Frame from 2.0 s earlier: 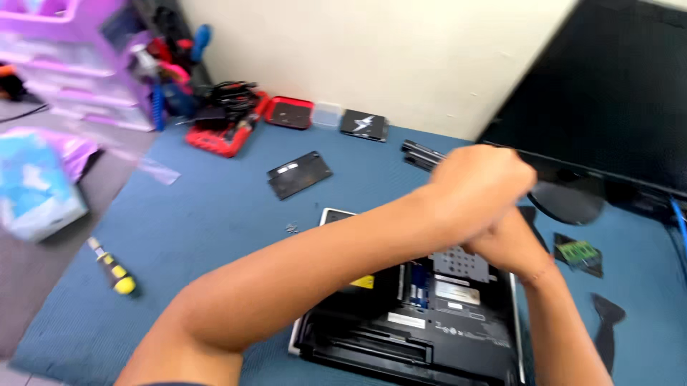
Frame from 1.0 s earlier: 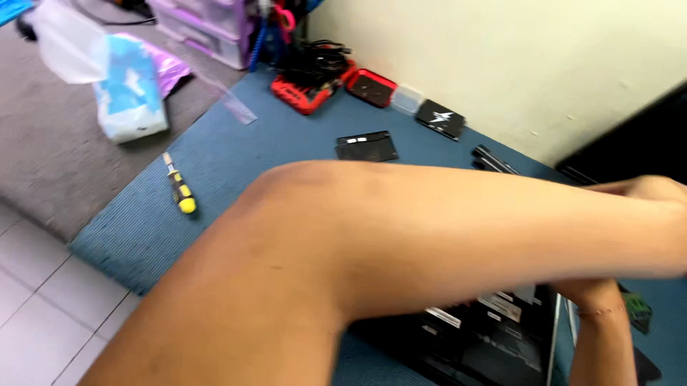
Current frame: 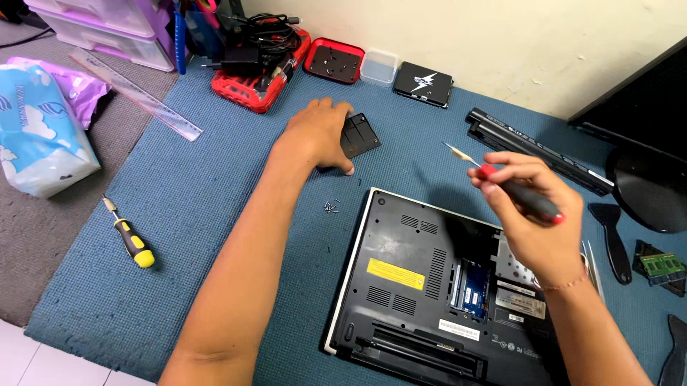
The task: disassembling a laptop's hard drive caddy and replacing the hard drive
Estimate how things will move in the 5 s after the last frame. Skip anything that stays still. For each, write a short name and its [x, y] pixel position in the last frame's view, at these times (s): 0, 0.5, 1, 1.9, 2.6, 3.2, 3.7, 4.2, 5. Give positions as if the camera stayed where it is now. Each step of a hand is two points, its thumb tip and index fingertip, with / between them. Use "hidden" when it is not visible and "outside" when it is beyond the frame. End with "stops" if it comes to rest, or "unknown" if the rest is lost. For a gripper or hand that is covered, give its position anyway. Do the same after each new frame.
black plastic drive bay cover: [355, 137] [384, 127] [526, 226] [549, 270] [555, 272] [565, 279] [573, 281] [576, 282] [647, 311]
red and black screwdriver: [509, 186] [471, 159] [545, 252] [614, 273] [600, 266] [625, 275] outside outside [658, 258]
left hand: [352, 175]/[349, 112] [381, 156]/[378, 104] [541, 205]/[540, 213] [529, 207]/[525, 196] [521, 283]/[536, 243] [518, 287]/[526, 258] [555, 301]/[563, 259] [562, 304]/[567, 261] [629, 261]/[648, 241]
right hand: [487, 184]/[493, 180] [444, 150]/[448, 145] [550, 234]/[582, 241] [554, 304]/[574, 245] [549, 310]/[569, 248] [582, 303]/[587, 259] outside [662, 259]/[666, 252] [627, 259]/[646, 251]

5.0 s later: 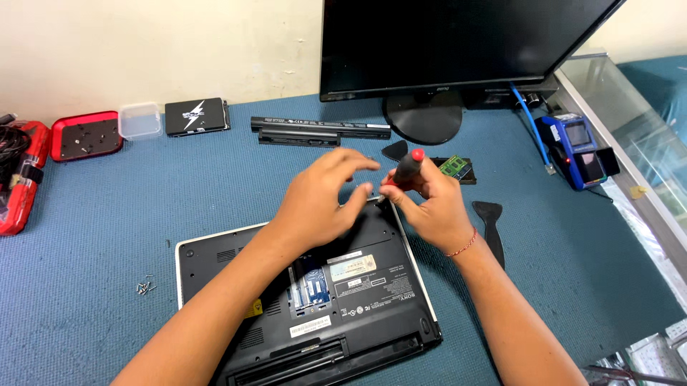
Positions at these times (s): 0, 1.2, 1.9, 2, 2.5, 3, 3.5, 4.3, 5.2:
red and black screwdriver: [400, 175] [399, 178] [402, 173] [400, 173] [403, 174] [401, 181] [400, 180] [402, 182] [415, 191]
left hand: [372, 192]/[376, 170] [416, 160]/[429, 151] [420, 158]/[425, 125] [430, 170]/[418, 115] [419, 165]/[428, 140] [421, 164]/[429, 141] [416, 163]/[432, 141] [419, 163]/[425, 143] [371, 217]/[369, 200]
right hand: [384, 188]/[393, 174] [386, 186]/[389, 171] [390, 191]/[395, 182] [392, 193]/[403, 183] [389, 191]/[398, 181] [390, 190]/[395, 180] [387, 192]/[393, 188] [383, 191]/[393, 190] [398, 204]/[399, 192]

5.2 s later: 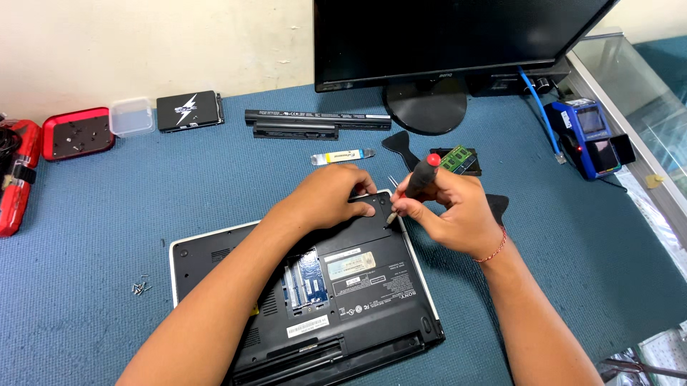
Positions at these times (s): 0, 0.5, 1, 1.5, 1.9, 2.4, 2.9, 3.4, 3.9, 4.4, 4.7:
red and black screwdriver: [414, 187] [412, 204] [416, 195] [404, 189] [413, 194] [410, 205] [424, 207] [423, 198] [406, 195] [413, 209] [449, 163]
left hand: [370, 213]/[367, 195] [373, 240]/[369, 200] [370, 208]/[381, 183] [435, 197]/[448, 161] [413, 190]/[438, 167] [425, 188]/[436, 191] [431, 196]/[444, 185] [446, 212]/[445, 174] [430, 185]/[433, 162] [428, 187]/[435, 188] [287, 202]/[300, 187]
right hand: [396, 200]/[397, 188] [390, 221]/[399, 206] [380, 218]/[402, 204] [394, 216]/[397, 208] [388, 215]/[396, 177] [392, 216]/[400, 185] [398, 216]/[406, 198] [399, 214]/[416, 205] [387, 221]/[404, 195] [385, 227]/[405, 211] [429, 169]/[430, 163]

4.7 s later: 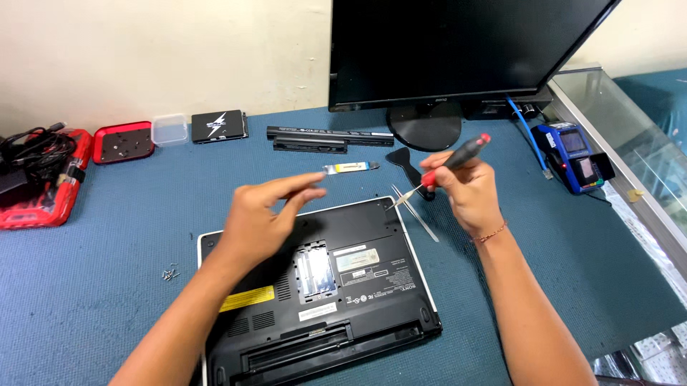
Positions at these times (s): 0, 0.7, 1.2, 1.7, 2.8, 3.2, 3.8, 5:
red and black screwdriver: [443, 167] [208, 255] [194, 277] [196, 282] [379, 151] [352, 146] [373, 137] [340, 154]
bunch of small screws: [170, 274] [170, 274] [170, 274] [162, 287] [340, 128] [321, 140] [340, 128] [300, 142]
left hand: [307, 194]/[320, 181] [123, 256]/[127, 246] [141, 277]/[145, 255] [153, 287]/[157, 271] [216, 216]/[233, 187] [281, 137]/[292, 125] [303, 124]/[307, 131] [263, 128]/[273, 135]
right hand: [427, 172]/[428, 168] [214, 263]/[194, 244] [208, 286]/[196, 279] [206, 283]/[184, 278] [390, 158]/[385, 167] [360, 148]/[362, 155] [381, 137]/[381, 149] [353, 155]/[349, 164]

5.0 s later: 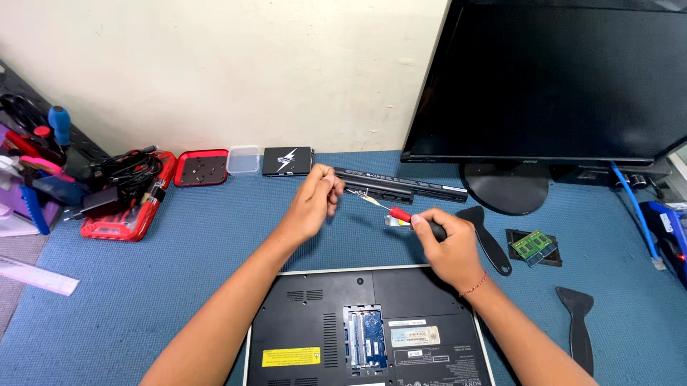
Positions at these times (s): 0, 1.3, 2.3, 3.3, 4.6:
red and black screwdriver: [405, 216] [400, 219] [501, 260] outside outside
bunch of small screws: [362, 194] [361, 190] [421, 298] outside outside
left hand: [327, 177]/[336, 185] [344, 182]/[350, 181] [359, 279]/[363, 268] [367, 364]/[368, 303] outside
right hand: [419, 219]/[413, 228] [414, 223]/[405, 235] [519, 263]/[499, 246] outside outside

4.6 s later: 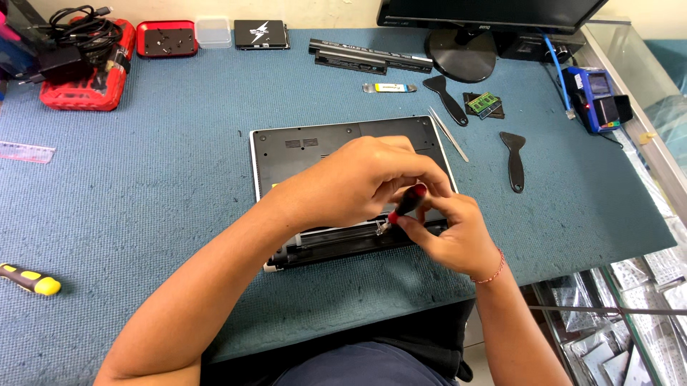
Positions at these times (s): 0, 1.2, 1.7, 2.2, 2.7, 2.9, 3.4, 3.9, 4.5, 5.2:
red and black screwdriver: [404, 206] [400, 211] [399, 214] [410, 202] [331, 219] [321, 216] [309, 222] [308, 223] [313, 219] [310, 233]
bunch of small screws: [382, 227] [384, 230] [382, 228] [380, 225] [316, 238] [303, 243] [297, 243] [299, 246] [300, 247] hidden
left hand: [422, 180]/[439, 193] [423, 193]/[434, 203] [403, 193]/[440, 204] [419, 185]/[437, 179] [385, 181]/[394, 173] [351, 190]/[360, 176] [332, 198]/[333, 188] [297, 213]/[319, 214] [305, 217]/[328, 213] [327, 226]/[310, 218]
right hand: [397, 221]/[406, 208] [390, 225]/[402, 213] [385, 230]/[397, 213] [391, 213]/[399, 204] [329, 223]/[346, 218] [315, 226]/[324, 223] [306, 232]/[314, 217] [308, 241]/[312, 227] [307, 240]/[315, 222] [299, 250]/[322, 230]

